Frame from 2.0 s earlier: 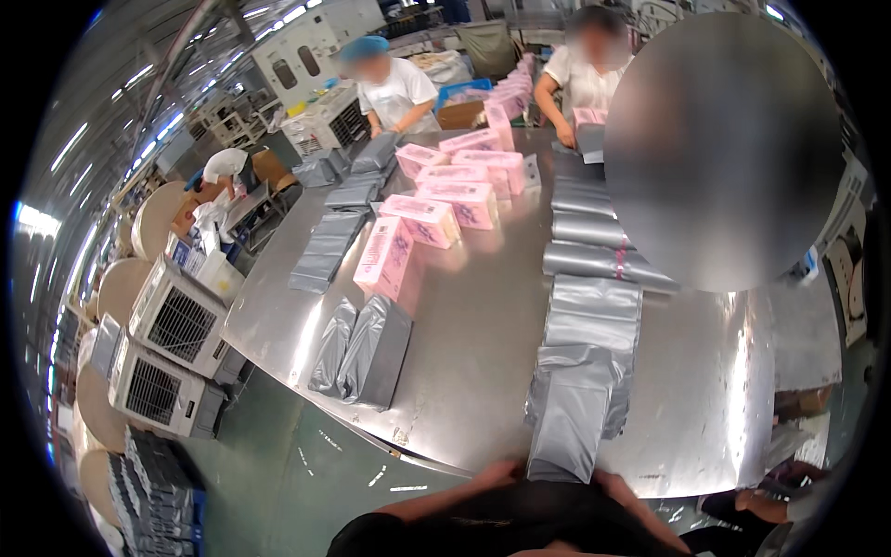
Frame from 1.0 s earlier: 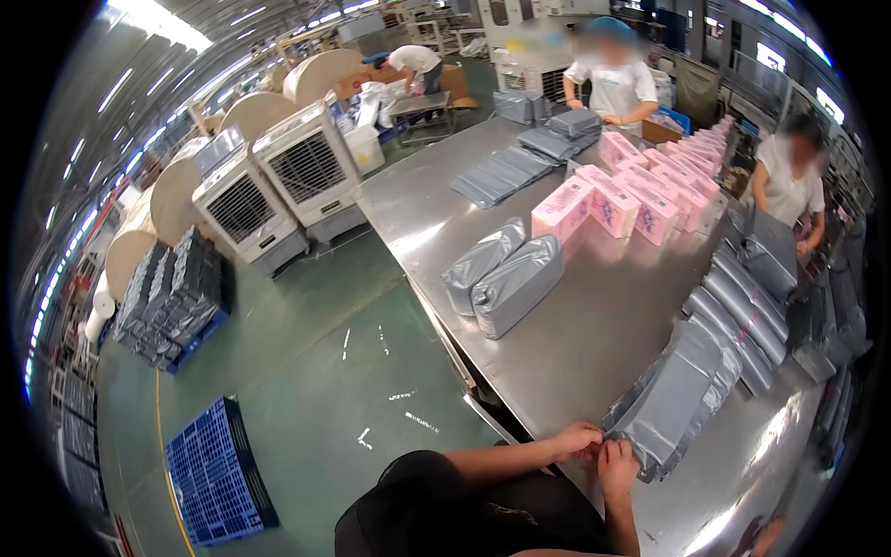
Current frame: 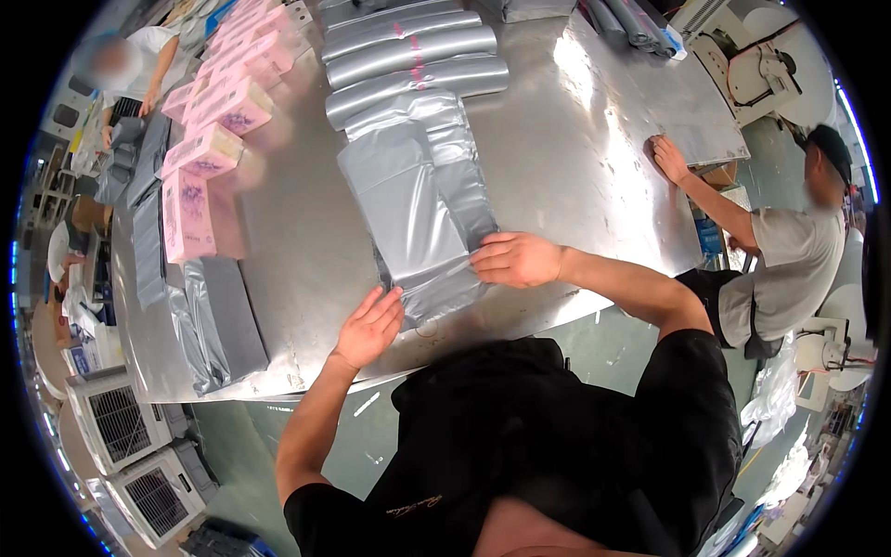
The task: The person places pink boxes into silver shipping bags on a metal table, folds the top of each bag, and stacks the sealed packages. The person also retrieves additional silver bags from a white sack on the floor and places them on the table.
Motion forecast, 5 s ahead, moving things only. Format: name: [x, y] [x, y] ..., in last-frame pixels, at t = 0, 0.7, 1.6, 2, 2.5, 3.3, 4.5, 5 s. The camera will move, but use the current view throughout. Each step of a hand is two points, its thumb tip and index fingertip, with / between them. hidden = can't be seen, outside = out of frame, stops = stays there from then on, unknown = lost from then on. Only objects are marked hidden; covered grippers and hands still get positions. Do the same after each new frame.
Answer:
silver shipping bag: [406, 216] [401, 202] [257, 325] [242, 329] stops
silver shipping bag: hidden hidden [437, 226] [437, 226] [427, 201] [413, 192] [415, 199] [418, 212]
pink floral box: [187, 214] [187, 214] [185, 224] [164, 174] [457, 301] [443, 295] hidden hidden
left hand: [393, 318]/[401, 311] [387, 258]/[384, 263] [309, 358]/[297, 345] [305, 323]/[304, 308] [394, 250]/[396, 242] [393, 258]/[377, 243] [419, 303]/[418, 311] [414, 321]/[421, 315]
right hand: [499, 279]/[486, 275] [467, 226]/[473, 215] [181, 222]/[160, 243] [187, 189]/[176, 143] [476, 275]/[476, 249] [469, 234]/[467, 223] [433, 277]/[436, 276] [425, 319]/[420, 312]

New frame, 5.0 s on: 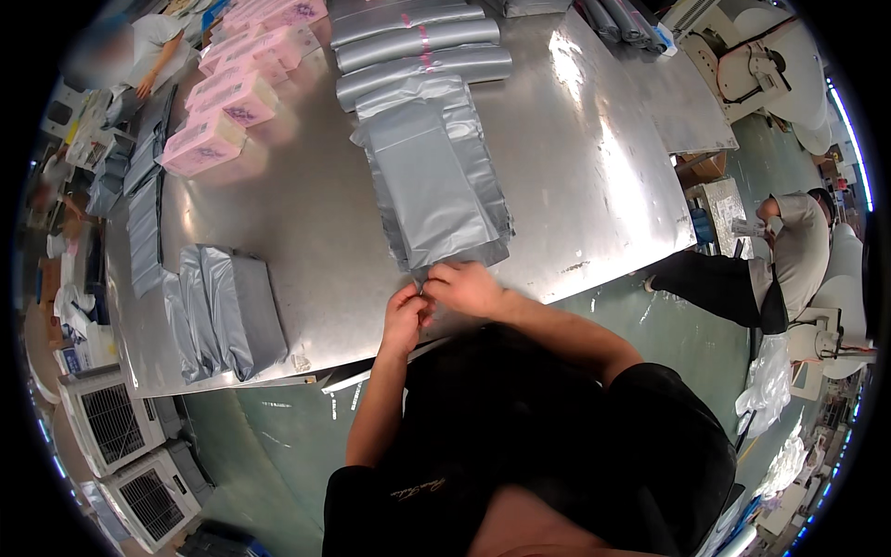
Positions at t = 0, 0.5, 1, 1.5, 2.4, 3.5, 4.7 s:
silver shipping bag: [429, 188] [428, 189] [428, 195] [421, 178] [331, 253] [242, 316] [242, 316]
silver shipping bag: hidden hidden hidden hidden [361, 209] [361, 209] [435, 144]
pink floral box: [203, 143] [203, 143] [203, 143] [203, 143] [203, 143] [276, 181] [447, 269]
left hand: [423, 298]/[430, 291] [413, 309]/[423, 294] [384, 299]/[392, 276] [404, 281]/[403, 271] [357, 317]/[369, 300] [356, 304]/[349, 292] [394, 223]/[388, 220]
right hand: [435, 294]/[430, 287] [423, 289]/[419, 282] [617, 346]/[605, 338] [505, 243]/[500, 237] [347, 285]/[357, 254] [291, 180]/[238, 152] [483, 192]/[481, 180]

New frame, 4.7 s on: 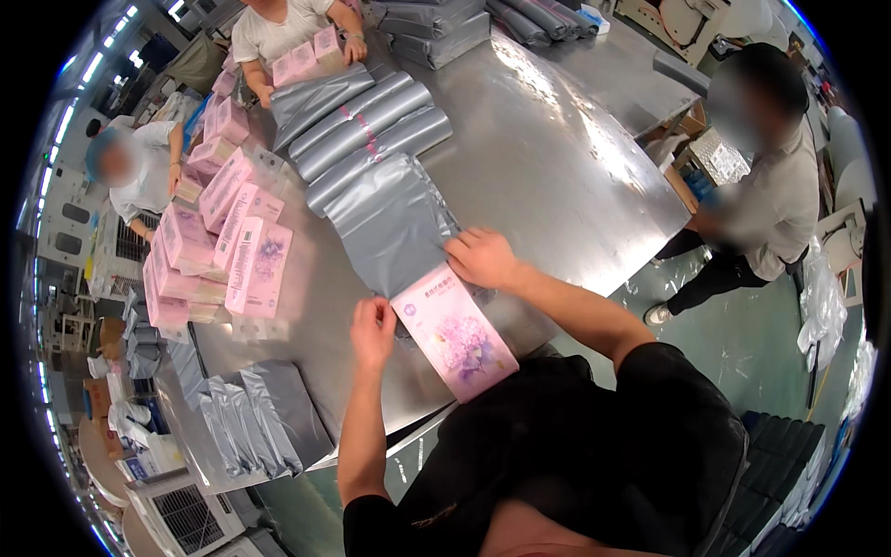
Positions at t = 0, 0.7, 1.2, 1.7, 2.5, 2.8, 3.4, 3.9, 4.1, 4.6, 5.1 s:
silver shipping bag: [395, 234] [418, 265] [403, 255] [413, 267] [402, 259] [398, 259] [311, 416] [301, 411] stops
silver shipping bag: hidden hidden hidden hidden hidden hidden [331, 311] [331, 311] [331, 311] [408, 252] [403, 255]
pink floral box: [259, 267] [259, 267] [259, 267] [259, 267] [259, 267] [259, 267] [259, 267] [267, 266] [275, 268] [465, 340] [457, 350]
left hand: [389, 308]/[384, 307] [432, 356]/[426, 348] [425, 346]/[424, 351] [417, 377]/[412, 362] [393, 330]/[395, 330] [398, 322]/[394, 322] [367, 438]/[361, 429] [336, 409]/[333, 395] [374, 367]/[372, 362] [401, 305]/[398, 302] [402, 330]/[397, 325]
right hand: [456, 258]/[451, 249] [494, 318]/[491, 314] [433, 329]/[431, 324] [564, 357]/[560, 353] [467, 271]/[475, 278] [454, 280]/[457, 268] [314, 407]/[312, 394] [271, 262]/[236, 263] [304, 275]/[265, 227] [480, 341]/[482, 307] [470, 286]/[468, 280]

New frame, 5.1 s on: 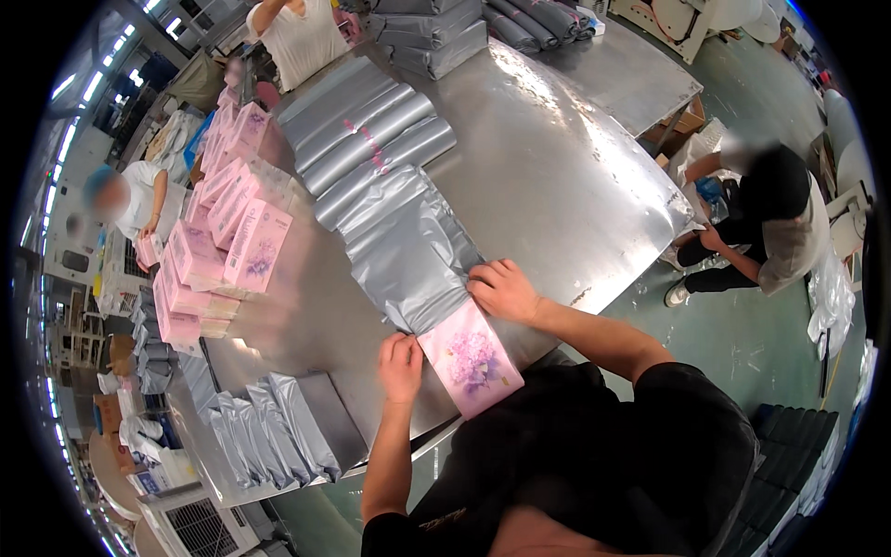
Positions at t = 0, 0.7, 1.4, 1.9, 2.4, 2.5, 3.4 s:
silver shipping bag: [411, 265] [417, 278] [419, 284] [402, 281] [394, 286] [382, 330] [342, 414]
pink floral box: [258, 246] [258, 246] [258, 246] [258, 246] [258, 246] [258, 246] [270, 268]
left hand: [412, 340]/[407, 334] [448, 358]/[442, 363] [433, 385]/[430, 371] [426, 367]/[425, 360] [394, 352]/[388, 342] [391, 377]/[397, 361] [388, 373]/[390, 363]
right hand: [478, 293]/[476, 287] [510, 351]/[500, 344] [563, 362]/[551, 358] [490, 297]/[478, 297] [429, 310]/[428, 287] [393, 343]/[403, 333] [281, 272]/[250, 259]

